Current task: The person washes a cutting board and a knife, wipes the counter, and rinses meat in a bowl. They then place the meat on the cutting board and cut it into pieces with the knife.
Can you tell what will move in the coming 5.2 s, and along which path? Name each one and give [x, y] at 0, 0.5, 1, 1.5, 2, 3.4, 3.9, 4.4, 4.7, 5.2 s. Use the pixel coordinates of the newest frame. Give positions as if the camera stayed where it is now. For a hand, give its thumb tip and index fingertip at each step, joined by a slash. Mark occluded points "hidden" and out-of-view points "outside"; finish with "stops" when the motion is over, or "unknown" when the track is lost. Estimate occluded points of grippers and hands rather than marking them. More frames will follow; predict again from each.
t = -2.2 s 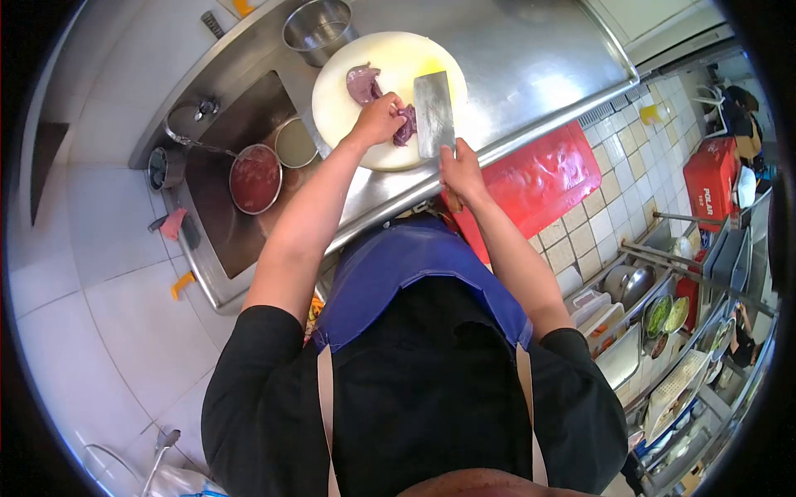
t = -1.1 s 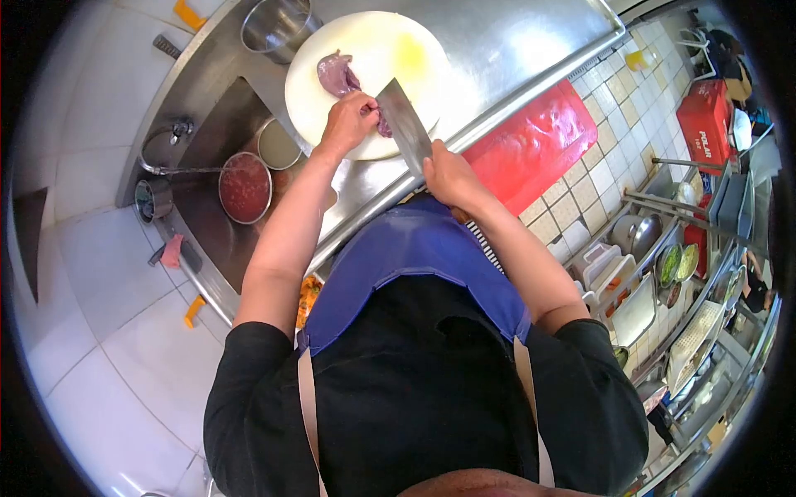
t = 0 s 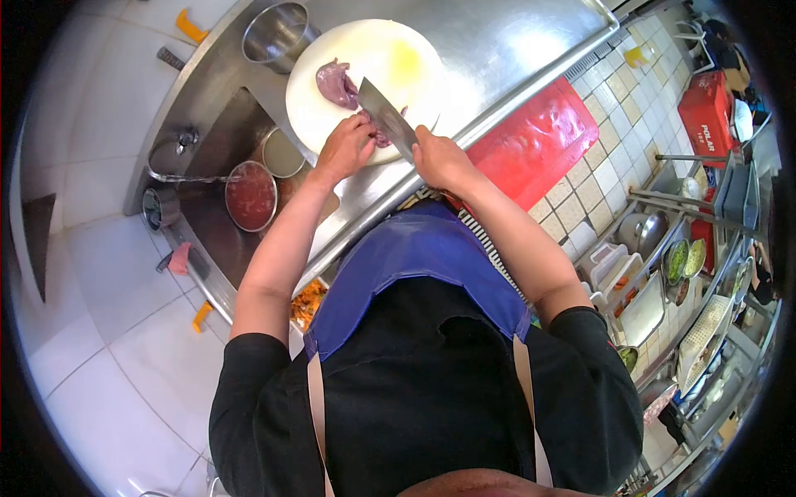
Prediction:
cleaver with wooden handle: [391, 122] [421, 147] [385, 128] [414, 120] [438, 102] [383, 124] [376, 134] [406, 135] [362, 133] [394, 152]
small dark red piece of meat: [378, 133] [374, 128] [373, 134] [387, 93] [403, 89] stops
thin strip of meat trimmings: hidden hidden hidden [367, 136] [385, 119] [367, 135] [369, 136] [360, 138] [362, 138] [380, 126]
left hand: [371, 138]/[373, 126] [358, 138]/[357, 129] [363, 124]/[357, 121] [364, 131]/[358, 125] [372, 122]/[370, 116] [358, 138]/[356, 130] [360, 136]/[356, 130] [349, 144]/[351, 138] [353, 144]/[352, 137] [356, 141]/[353, 138]
right hand: [418, 145]/[425, 142] [452, 174]/[459, 167] [418, 158]/[420, 152] [443, 147]/[451, 143] [463, 135]/[471, 132] [423, 146]/[428, 138] [419, 147]/[418, 141] [443, 157]/[450, 150] [400, 152]/[406, 144] [436, 170]/[439, 164]

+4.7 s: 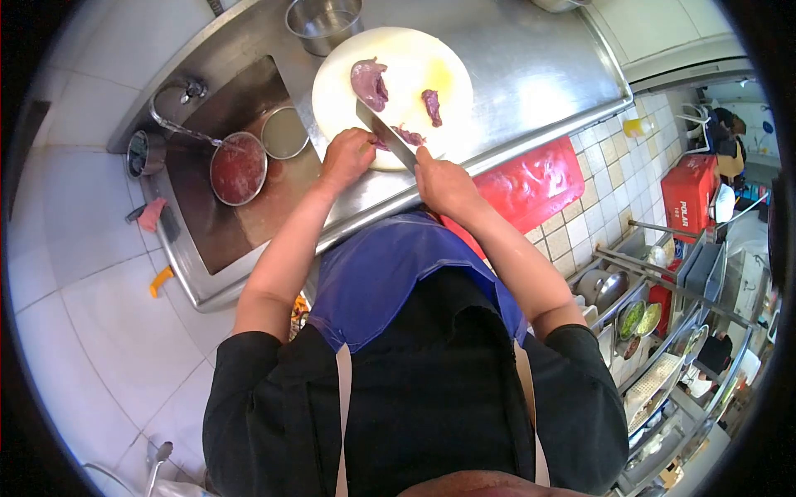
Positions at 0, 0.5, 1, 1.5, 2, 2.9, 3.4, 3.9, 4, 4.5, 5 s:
cleaver with wooden handle: [389, 138] [413, 164] [472, 149] [511, 184] [506, 185] [504, 180] [485, 172] [503, 178] [500, 177] [487, 177] [480, 172]
small dark red piece of meat: [432, 107] [432, 107] [432, 107] [432, 107] [433, 107] [415, 125] [406, 132] [410, 130] [410, 130] [407, 135] [396, 137]
thin strip of meat trimmings: [383, 142] [402, 136] [418, 137] [323, 9] [324, 18] stops
left hand: [372, 145]/[373, 138] [375, 143]/[373, 139] [420, 138]/[416, 130] [350, 12]/[343, 9] [430, 100]/[430, 85] [387, 132]/[379, 128] [412, 138]/[398, 134] [414, 129]/[413, 133] [415, 154]/[411, 158] [396, 132]/[387, 124] [374, 128]/[370, 118]
right hand: [421, 166]/[427, 160] [448, 191]/[452, 186] [484, 184]/[489, 184] [512, 216]/[511, 217] [505, 218]/[504, 219] [506, 207]/[504, 208] [488, 198]/[483, 201] [503, 201]/[499, 200] [501, 201]/[497, 201] [491, 205]/[487, 206] [487, 195]/[480, 196]

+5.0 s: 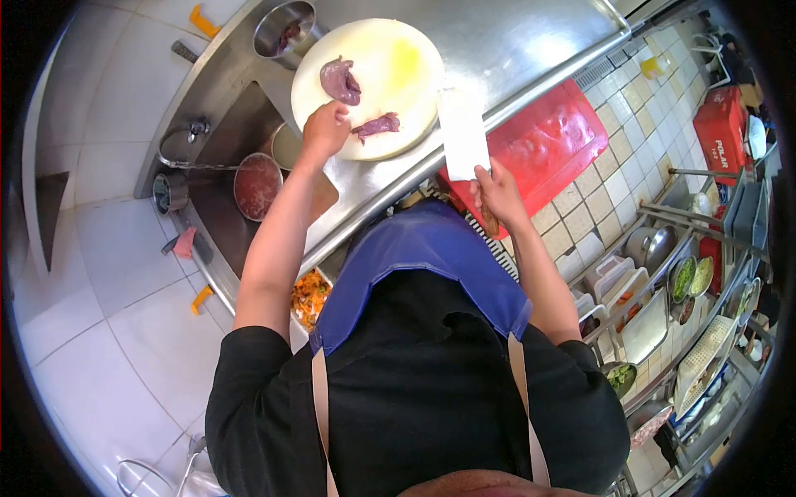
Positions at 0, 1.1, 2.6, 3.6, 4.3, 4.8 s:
cleaver with wooden handle: [464, 139] [416, 135] [407, 125] [397, 124] [399, 61] [417, 75]
left hand: [351, 122]/[347, 114] [385, 123]/[389, 119] [382, 127]/[385, 126] [373, 129]/[375, 126] [291, 153]/[283, 143] [280, 174]/[283, 172]
right hand: [476, 162]/[470, 165] [428, 157]/[425, 160] [421, 147]/[426, 147] [411, 144]/[416, 147] [415, 89]/[406, 67] [438, 182]/[448, 161]

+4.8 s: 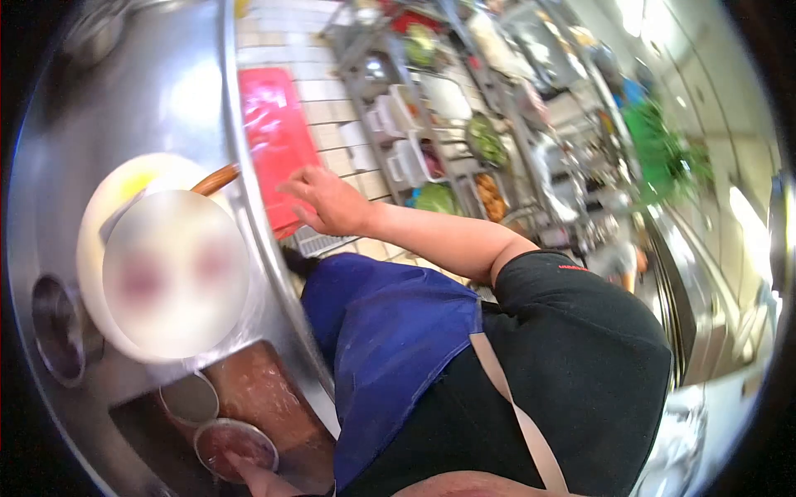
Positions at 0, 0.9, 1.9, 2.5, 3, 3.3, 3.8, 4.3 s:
large purple slab of raw liver: hidden [257, 449] [244, 432] [263, 438] [267, 433] [275, 436] [274, 416] [250, 449]
left hand: [222, 423]/[219, 420] [253, 366]/[246, 360] [246, 394]/[237, 388] [253, 437]/[239, 427] [244, 443]/[245, 425] [236, 465]/[239, 431] [181, 475]/[177, 466] [241, 465]/[237, 439]
right hand: [298, 205]/[283, 185] [351, 324]/[341, 312] [269, 433]/[247, 408] [281, 435]/[267, 418] [272, 436]/[255, 416] [271, 443]/[257, 426] [261, 423]/[256, 405] [248, 462]/[235, 446]

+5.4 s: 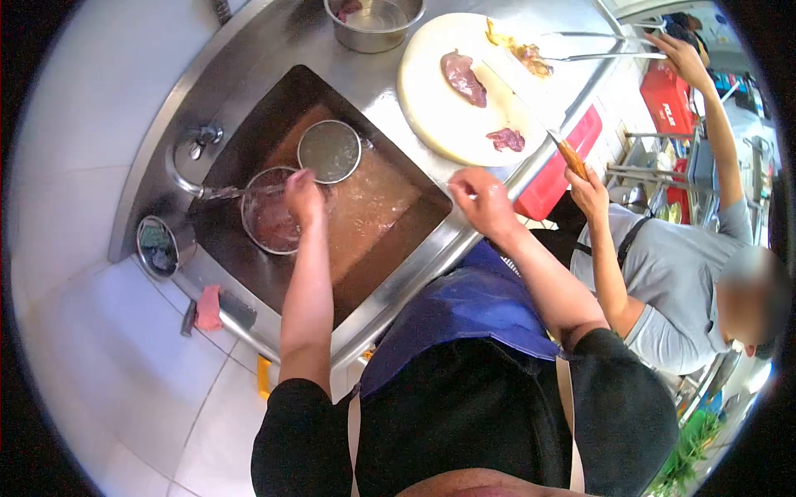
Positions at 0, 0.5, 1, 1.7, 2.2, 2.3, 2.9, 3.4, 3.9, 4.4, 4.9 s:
cleaver with wooden handle: [524, 97] [524, 97] [524, 97] [510, 95] [571, 97] [575, 78] [566, 76] [391, 144] [231, 190] [340, 169] [560, 120]
golden cooked chicken piece: [524, 53] [524, 53] [524, 53] [524, 53] [524, 53] [590, 65] [523, 54] stops
left hand: [309, 167]/[306, 165] [451, 61]/[447, 50] [391, 85]/[383, 72] [329, 166]/[319, 156] [534, 65]/[525, 55] [537, 57]/[528, 47] [514, 42]/[506, 31] [344, 266]/[337, 263] [345, 354]/[343, 351] [312, 290]/[307, 287] [530, 69]/[521, 59]
right hand: [451, 184]/[454, 185] [455, 233]/[458, 230] [430, 234]/[436, 223] [548, 142]/[547, 125] [606, 129]/[604, 122] [618, 107]/[615, 102] [611, 91]/[608, 92] [457, 130]/[451, 136] [243, 182]/[246, 186] [422, 164]/[399, 152] [601, 151]/[595, 144]

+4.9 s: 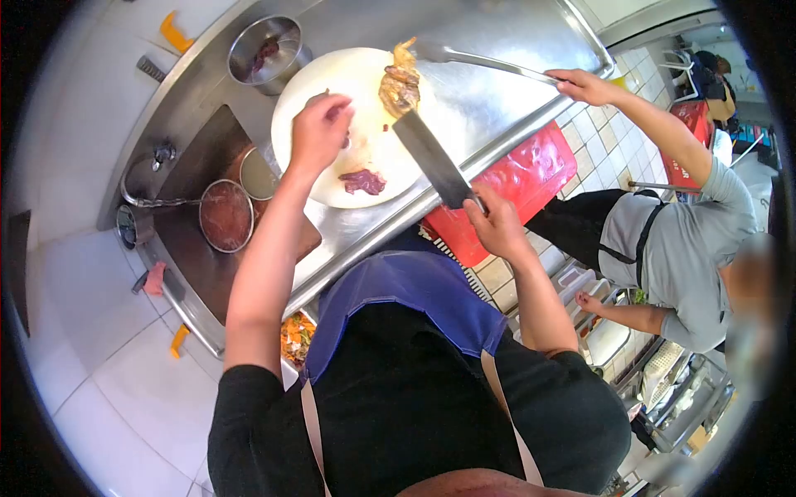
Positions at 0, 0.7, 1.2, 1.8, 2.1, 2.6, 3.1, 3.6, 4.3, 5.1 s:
cleaver with wooden handle: [434, 159] [454, 117] [426, 95] [415, 87] [415, 96] [415, 99] [417, 105] [409, 131] [272, 222] [307, 217]
golden cooked chicken piece: [399, 84] [405, 86] [405, 83] [411, 90] [405, 95] [411, 95] [397, 97] stops
small pale chicken bone: hidden hidden hidden hidden hidden [391, 91] [362, 83] [231, 234] hidden hidden
left hand: [350, 108]/[348, 97] [395, 80]/[382, 80] [394, 82]/[386, 79] [394, 81]/[381, 79] [392, 87]/[379, 86] [389, 96]/[390, 81] [356, 77]/[356, 77] [223, 237]/[224, 227] [313, 389]/[312, 383] [162, 211]/[163, 205]
right hand: [468, 199]/[466, 189] [472, 154]/[467, 152] [437, 124]/[437, 124] [420, 113]/[423, 115] [422, 130]/[429, 128] [431, 131]/[437, 127] [430, 138]/[435, 134] [445, 169]/[442, 162] [293, 243]/[297, 240] [344, 242]/[347, 233]

